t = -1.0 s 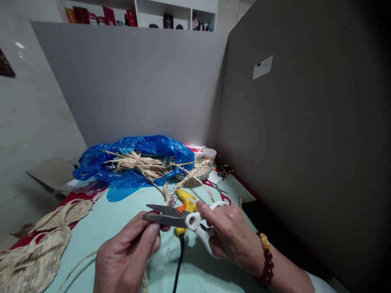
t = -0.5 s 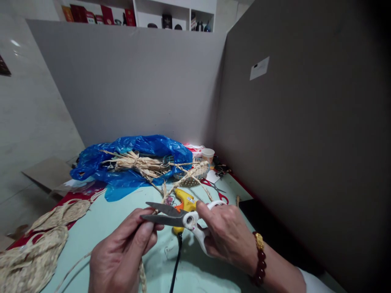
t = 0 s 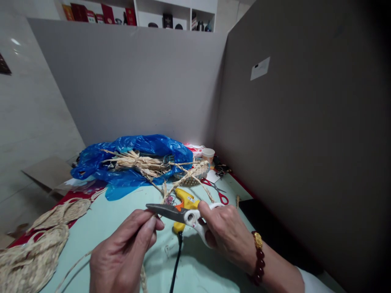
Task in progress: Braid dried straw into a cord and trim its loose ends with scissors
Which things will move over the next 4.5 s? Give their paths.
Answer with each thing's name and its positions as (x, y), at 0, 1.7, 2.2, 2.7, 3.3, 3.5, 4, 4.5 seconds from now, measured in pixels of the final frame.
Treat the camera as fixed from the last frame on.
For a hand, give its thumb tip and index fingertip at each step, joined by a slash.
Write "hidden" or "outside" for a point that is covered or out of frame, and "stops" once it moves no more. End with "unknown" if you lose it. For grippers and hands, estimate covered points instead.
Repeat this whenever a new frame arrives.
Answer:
white-handled scissors: (192, 217) (222, 180) (222, 180) (215, 183) (210, 188) (208, 196) (194, 208) (194, 216)
braided straw cord: (156, 216) (195, 224) (193, 225) (191, 225) (188, 224) (188, 223) (153, 206) (156, 208)
right hand: (211, 223)/(200, 220) (200, 203)/(209, 197) (201, 206)/(209, 196) (198, 217)/(200, 199) (194, 220)/(196, 203) (191, 222)/(193, 205) (213, 217)/(196, 198) (213, 226)/(197, 196)

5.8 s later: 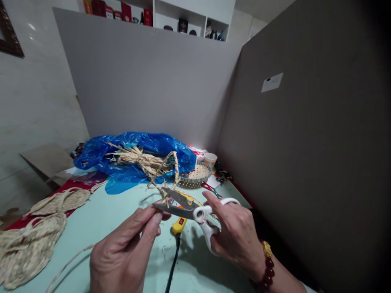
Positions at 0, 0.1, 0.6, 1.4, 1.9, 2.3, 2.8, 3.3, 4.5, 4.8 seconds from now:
white-handled scissors: (199, 215) (200, 215) (202, 215) (203, 217) (204, 213) (200, 214) (198, 217) (211, 194) (190, 221) (194, 220)
braided straw cord: (166, 202) (166, 202) (165, 205) (165, 204) (161, 204) (164, 205) (164, 209) (173, 208) (164, 211) (167, 211)
right hand: (216, 227)/(204, 194) (215, 226)/(203, 194) (212, 221)/(203, 194) (215, 221)/(205, 195) (218, 223)/(206, 193) (216, 224)/(204, 194) (215, 222)/(204, 199) (197, 214)/(201, 208) (203, 234)/(195, 206) (218, 235)/(202, 200)

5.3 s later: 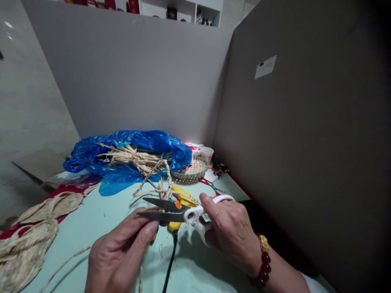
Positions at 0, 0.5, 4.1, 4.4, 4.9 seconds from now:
white-handled scissors: (191, 216) (195, 208) (215, 184) (214, 182) (195, 210)
braided straw cord: (162, 211) (162, 208) (192, 233) (191, 234) (157, 207)
left hand: (157, 220)/(160, 212) (156, 218)/(154, 206) unknown
right hand: (216, 225)/(198, 201) (200, 221)/(196, 211) (193, 221)/(198, 196) (194, 222)/(197, 196) (198, 233)/(196, 215)

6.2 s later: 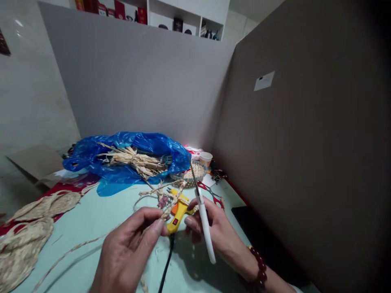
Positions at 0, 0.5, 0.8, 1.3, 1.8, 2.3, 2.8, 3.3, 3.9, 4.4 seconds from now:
white-handled scissors: (200, 200) (218, 186) (217, 188) (214, 192) (210, 186) (195, 212) (193, 212) (192, 214) (186, 214) (186, 208)
braided straw cord: (166, 215) (190, 231) (186, 238) (184, 233) (170, 219) (146, 205) (152, 203) (148, 202) (144, 196) (165, 207)
right hand: (185, 221)/(192, 216) (194, 222)/(201, 203) (191, 226)/(200, 209) (192, 226)/(196, 204) (194, 211)/(198, 199) (221, 214)/(196, 195) (215, 209)/(194, 195) (216, 210)/(194, 196) (211, 215)/(192, 196) (215, 216)/(195, 194)

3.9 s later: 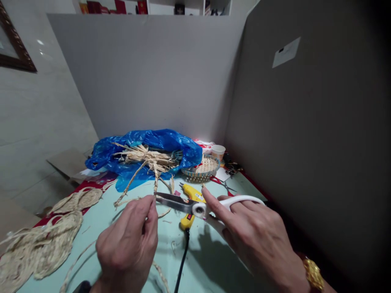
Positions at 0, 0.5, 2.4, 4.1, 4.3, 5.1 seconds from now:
white-handled scissors: (199, 210) (200, 204) (241, 178) (240, 178) (238, 178) (248, 176)
braided straw cord: (155, 192) (177, 203) (207, 224) (207, 228) (206, 227) (157, 194)
left hand: (152, 209)/(159, 199) (169, 213)/(177, 209) (207, 230)/(206, 240) unknown
right hand: (227, 210)/(205, 191) (232, 211)/(208, 189) (217, 216)/(219, 188) (225, 191)/(224, 188) (222, 192)/(220, 188) (230, 196)/(232, 181)

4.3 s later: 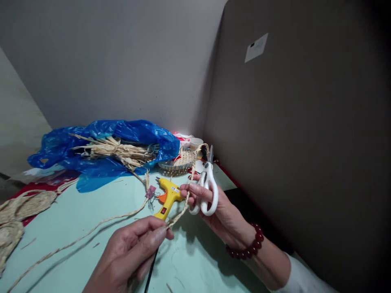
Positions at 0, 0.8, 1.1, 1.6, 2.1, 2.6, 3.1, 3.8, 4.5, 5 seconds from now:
white-handled scissors: (208, 168) (217, 165) (171, 211) (175, 205) (177, 205) (189, 183) (174, 195) (200, 170) stops
braided straw cord: (175, 220) (120, 192) (121, 198) (133, 199) (136, 200) (145, 203) (141, 198) (174, 218) (170, 222) (167, 222)
right hand: (192, 183)/(192, 180) (199, 186)/(203, 171) (188, 228)/(173, 196) (195, 214)/(178, 188) (201, 216)/(180, 192) (173, 207)/(177, 187) (172, 226)/(181, 213) (178, 203)/(187, 187) (180, 199)/(187, 185) (178, 205)/(186, 187)

